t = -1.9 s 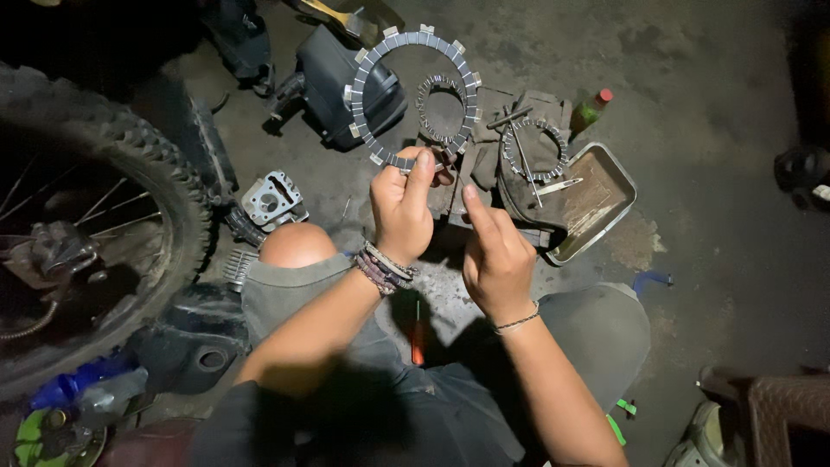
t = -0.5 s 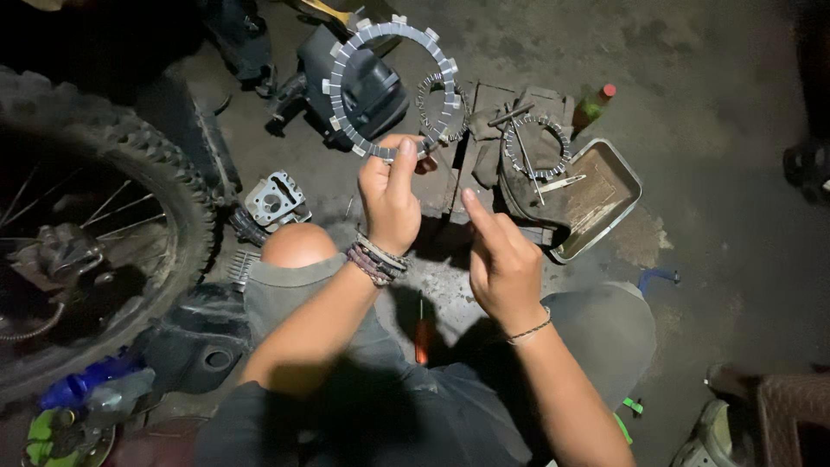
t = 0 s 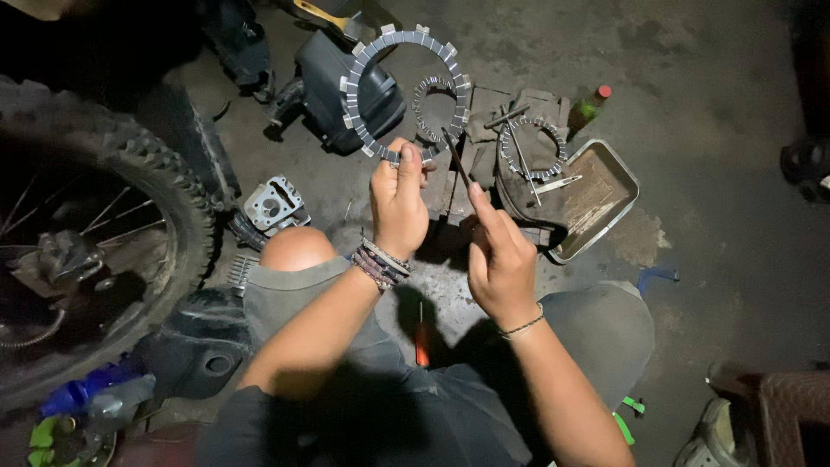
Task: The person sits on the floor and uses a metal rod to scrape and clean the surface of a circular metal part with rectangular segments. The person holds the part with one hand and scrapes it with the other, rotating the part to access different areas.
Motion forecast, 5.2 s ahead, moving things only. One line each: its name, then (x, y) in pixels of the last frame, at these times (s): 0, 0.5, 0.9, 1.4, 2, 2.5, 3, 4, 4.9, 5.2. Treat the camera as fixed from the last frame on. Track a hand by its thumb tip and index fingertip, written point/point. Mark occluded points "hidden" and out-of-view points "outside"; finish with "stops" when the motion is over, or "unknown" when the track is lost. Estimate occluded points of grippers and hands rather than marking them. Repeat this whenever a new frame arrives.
clutch friction plate with outer tabs: (406, 96) (423, 106) (433, 118) (425, 112) (424, 114) (358, 84) (398, 97) (410, 106) (433, 116) (432, 117)
thin metal rod (file): (456, 157) (450, 158) (455, 159) (453, 169) (455, 171) (446, 174) (446, 167) (449, 169) (452, 151) (453, 151)
left hand: (404, 148)/(424, 168) (424, 157)/(439, 177) (434, 166)/(448, 191) (427, 161)/(440, 185) (428, 163)/(440, 186) (373, 135)/(393, 147) (408, 149)/(424, 165) (420, 157)/(434, 178) (436, 168)/(449, 188) (436, 165)/(449, 185)

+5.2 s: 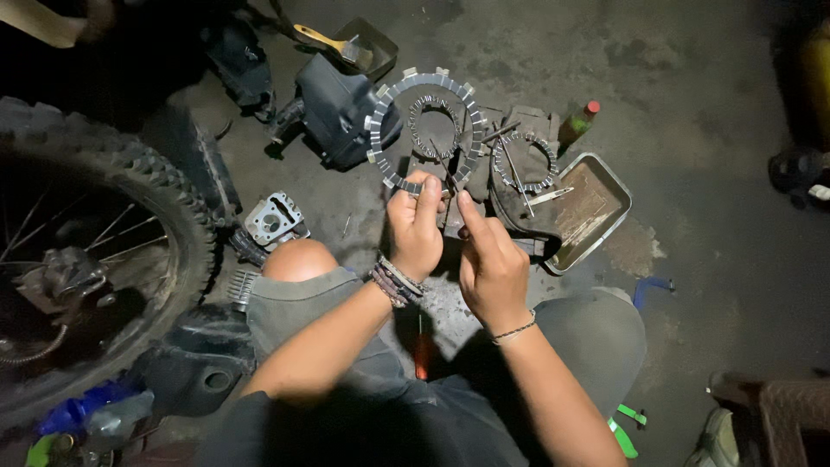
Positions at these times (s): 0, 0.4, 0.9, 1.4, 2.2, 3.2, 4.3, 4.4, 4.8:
clutch friction plate with outer tabs: (425, 134) (406, 123) (416, 127) (388, 112) (398, 118) (430, 133) (436, 116) (458, 133) (475, 147)
thin metal rod (file): (446, 165) (444, 182) (444, 171) (455, 173) (441, 183) (446, 160) (486, 180) (489, 181) (465, 164)
left hand: (430, 179)/(443, 197) (414, 169)/(429, 185) (422, 173)/(437, 193) (399, 160)/(415, 172) (408, 168)/(423, 188) (436, 179)/(447, 200) (424, 158)/(436, 179) (443, 170)/(445, 185) (454, 180)/(447, 189)
right hand: (476, 235)/(462, 199) (474, 238)/(456, 202) (475, 236)/(458, 200) (482, 238)/(467, 199) (474, 242)/(456, 207) (478, 234)/(463, 196) (499, 237)/(494, 206) (505, 241)/(500, 208) (495, 231)/(482, 192)

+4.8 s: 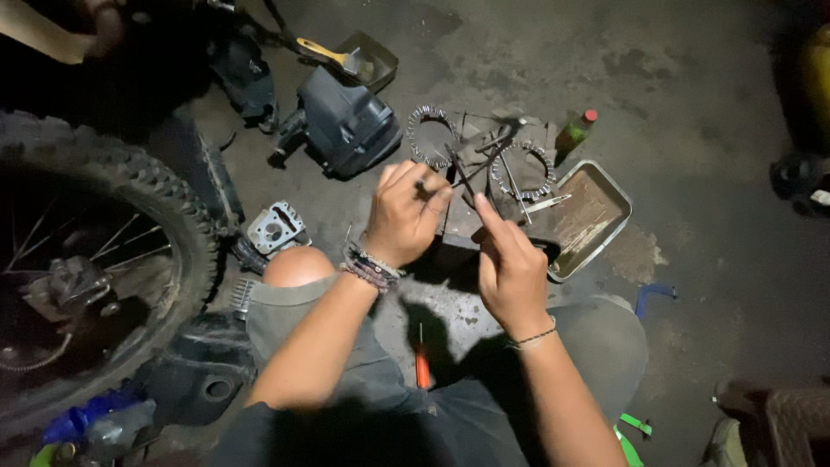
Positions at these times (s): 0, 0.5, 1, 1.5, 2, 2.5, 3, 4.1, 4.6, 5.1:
clutch friction plate with outer tabs: (469, 156) (410, 121) (410, 124) (410, 127) (425, 137) (367, 111) (383, 117) (433, 139) (372, 107) (483, 181)
thin metal rod (file): (460, 173) (450, 172) (441, 175) (441, 180) (441, 168) (434, 190) (433, 188) (444, 169) (447, 177) (472, 172)
left hand: (449, 188)/(443, 197) (414, 163)/(425, 172) (414, 165)/(427, 179) (415, 169)/(427, 185) (429, 180)/(442, 199) (380, 153)/(393, 165) (394, 162)/(409, 175) (436, 185)/(442, 209) (384, 154)/(400, 170) (458, 200)/(450, 200)
right hand: (491, 238)/(476, 199) (481, 242)/(467, 200) (475, 241)/(456, 205) (476, 242)/(456, 204) (478, 238)/(459, 200) (474, 249)/(452, 214) (471, 244)/(449, 211) (479, 237)/(460, 200) (482, 240)/(464, 205) (499, 241)/(490, 209)

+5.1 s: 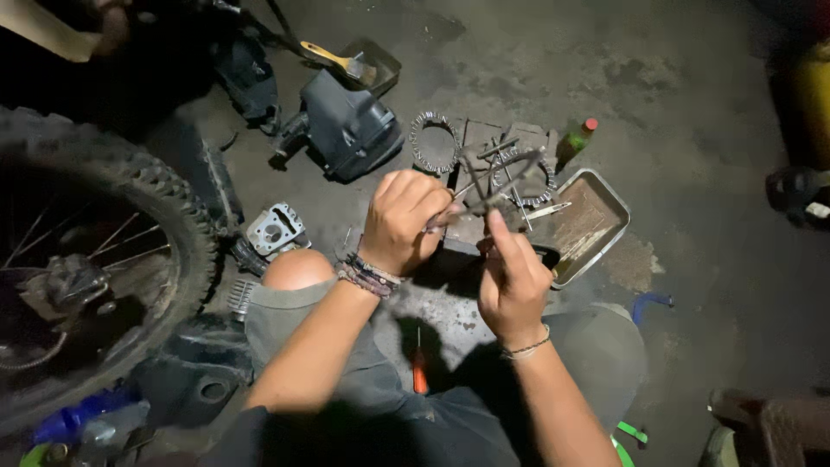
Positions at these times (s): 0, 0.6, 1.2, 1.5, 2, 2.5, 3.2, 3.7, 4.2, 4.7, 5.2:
clutch friction plate with outer tabs: (485, 189) (408, 134) (404, 134) (406, 133) (417, 140) (424, 146) (402, 135) (413, 138) (407, 134) (419, 138) (368, 117)
thin metal rod (file): (475, 180) (443, 186) (439, 196) (439, 197) (447, 192) (449, 196) (440, 196) (444, 188) (442, 191) (448, 193) (439, 198)
left hand: (461, 207)/(453, 207) (412, 173)/(428, 194) (409, 177)/(423, 189) (410, 176)/(424, 185) (423, 186)/(439, 202) (428, 193)/(441, 212) (408, 180)/(422, 200) (420, 183)/(433, 204) (413, 180)/(426, 203) (424, 183)/(436, 204) (380, 165)/(396, 180)
right hand: (499, 249)/(491, 216) (475, 250)/(456, 210) (474, 253)/(451, 217) (479, 257)/(453, 220) (478, 250)/(458, 215) (477, 248)/(459, 215) (474, 257)/(455, 224) (471, 246)/(454, 211) (474, 253)/(454, 218) (478, 251)/(458, 214) (474, 258)/(454, 226)

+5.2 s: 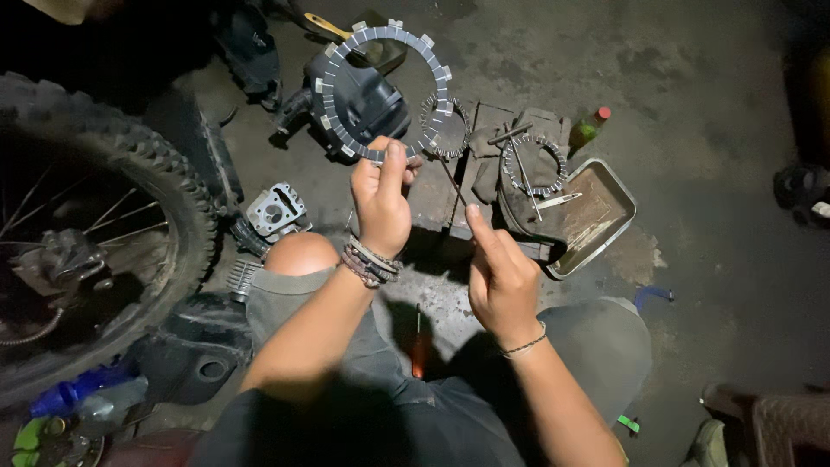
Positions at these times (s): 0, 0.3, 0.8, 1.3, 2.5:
clutch friction plate with outer tabs: (384, 93) (403, 104) (406, 106) (437, 122) (443, 114)
thin metal rod (file): (454, 183) (450, 180) (451, 186) (460, 178) (495, 179)
left hand: (394, 145)/(410, 163) (412, 155)/(425, 175) (414, 158)/(428, 179) (438, 173)/(453, 194) (441, 158)/(445, 183)
right hand: (487, 247)/(469, 213) (485, 245)/(469, 212) (485, 247)/(467, 211) (486, 240)/(472, 199) (510, 242)/(506, 209)

